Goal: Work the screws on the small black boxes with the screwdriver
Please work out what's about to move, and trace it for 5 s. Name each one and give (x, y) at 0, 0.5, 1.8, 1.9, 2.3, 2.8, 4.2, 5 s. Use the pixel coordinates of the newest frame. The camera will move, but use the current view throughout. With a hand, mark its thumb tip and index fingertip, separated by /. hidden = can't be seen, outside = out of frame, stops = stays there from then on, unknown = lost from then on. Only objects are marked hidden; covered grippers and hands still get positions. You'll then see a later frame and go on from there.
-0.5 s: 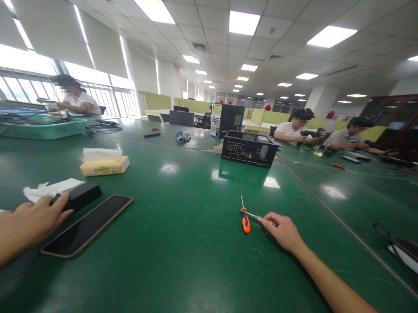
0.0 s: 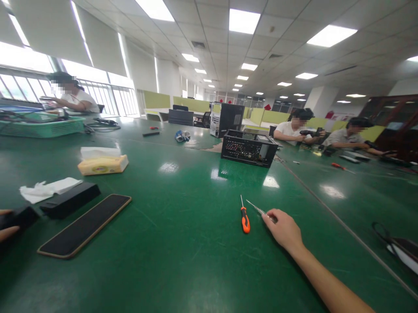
small black box: hidden (138, 223) (229, 240) stops
orange and black screwdriver: (245, 218) (245, 219) (255, 197) (256, 197) (257, 198) (245, 201) (251, 203) (240, 223)
flat black box lid: hidden (138, 218) (229, 236) stops
right hand: (265, 214)/(266, 220) (242, 226)/(252, 230) (261, 178)/(255, 194) (262, 178)/(256, 194) (264, 179)/(256, 197) (251, 180)/(244, 183) (253, 176)/(255, 189) (247, 193)/(246, 211)

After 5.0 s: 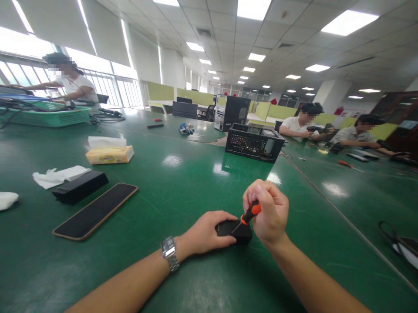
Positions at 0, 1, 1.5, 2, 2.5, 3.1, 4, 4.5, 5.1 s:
small black box: (233, 231) (234, 231) (233, 231) (235, 232) (226, 228) stops
orange and black screwdriver: (249, 215) (244, 207) (247, 211) (266, 196) (242, 205) (246, 212) stops
clear-handled tester screwdriver: (273, 216) (273, 216) (273, 216) (273, 216) (273, 216) (277, 196) (262, 218) (263, 222) (258, 228)
flat black box lid: (232, 228) (232, 228) (233, 228) (234, 228) (226, 224) stops
left hand: (235, 242)/(239, 223) (235, 242)/(238, 223) (235, 242)/(239, 223) (236, 243)/(239, 222) (225, 237)/(225, 222) (228, 234)/(230, 219) (228, 231)/(230, 218) (228, 235)/(231, 220) (230, 236)/(232, 220)
right hand: (255, 185)/(254, 204) (248, 183)/(242, 189) (254, 183)/(255, 199) (256, 176)/(255, 181) (241, 205)/(238, 197) (280, 202)/(277, 205) (268, 212)/(269, 220) (272, 219)/(270, 213) (266, 235)/(258, 222)

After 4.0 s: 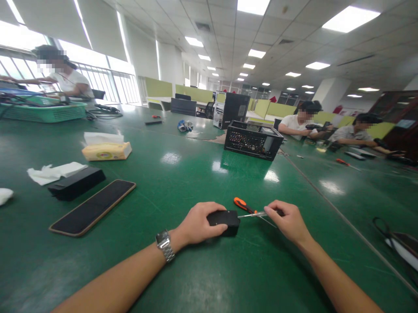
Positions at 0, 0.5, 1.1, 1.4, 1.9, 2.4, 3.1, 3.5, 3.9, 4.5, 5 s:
clear-handled tester screwdriver: (259, 214) (260, 218) (256, 223) (253, 214) (249, 218) (249, 218) (245, 220) (239, 216) (234, 213) (229, 216) (279, 194)
flat black box lid: (223, 218) (225, 221) (225, 221) (224, 220) (224, 220) (225, 218) (224, 215) (222, 215) (251, 177) (251, 177) (257, 195)
left hand: (226, 227)/(228, 214) (226, 231)/(229, 217) (227, 231)/(230, 216) (227, 231)/(229, 216) (228, 231)/(230, 215) (229, 228)/(229, 214) (221, 226)/(226, 207) (220, 227)/(223, 201) (222, 226)/(223, 201) (221, 227)/(223, 202) (221, 226)/(221, 196)
right hand: (266, 208)/(267, 216) (270, 215)/(268, 209) (263, 231)/(255, 217) (260, 206)/(257, 206) (255, 206)/(258, 216) (254, 205)/(260, 217) (244, 215)/(245, 221) (243, 217)/(238, 216) (234, 220)/(237, 222) (239, 218)/(237, 213) (269, 197)/(272, 194)

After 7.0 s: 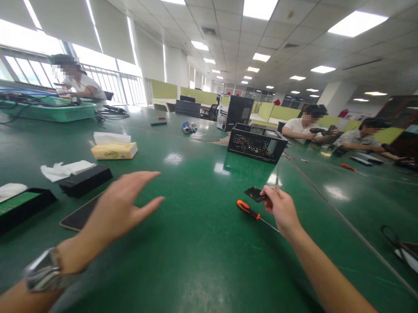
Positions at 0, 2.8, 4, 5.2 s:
small black box: (86, 181) (100, 170) (239, 233) (239, 233)
orange and black screwdriver: (250, 211) (250, 211) (276, 179) (264, 190)
clear-handled tester screwdriver: (277, 183) (292, 205) (265, 234) (265, 234)
flat black box lid: (255, 194) hidden (32, 199) (32, 199)
left hand: (162, 197)/(160, 174) (115, 164)/(98, 157) (242, 241)/(241, 224) (242, 243)/(241, 224)
right hand: (264, 187)/(262, 196) (281, 204)/(278, 211) (273, 190)/(269, 177) (261, 199)/(258, 188)

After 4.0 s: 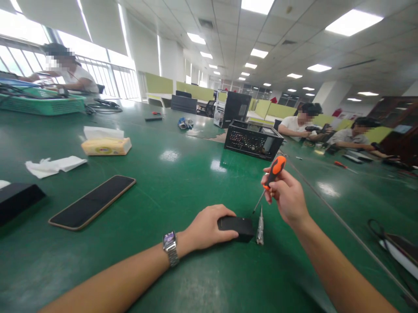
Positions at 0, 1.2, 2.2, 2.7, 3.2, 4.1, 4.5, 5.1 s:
orange and black screwdriver: (272, 175) (260, 186) (263, 191) (270, 196) (271, 195) (266, 191) (270, 195) (269, 196)
right hand: (270, 185)/(265, 173) (258, 195)/(255, 184) (262, 187)/(265, 186) (267, 187)/(270, 188) (267, 187)/(270, 187) (270, 185)/(266, 180) (272, 185)/(267, 188) (269, 185)/(267, 186)

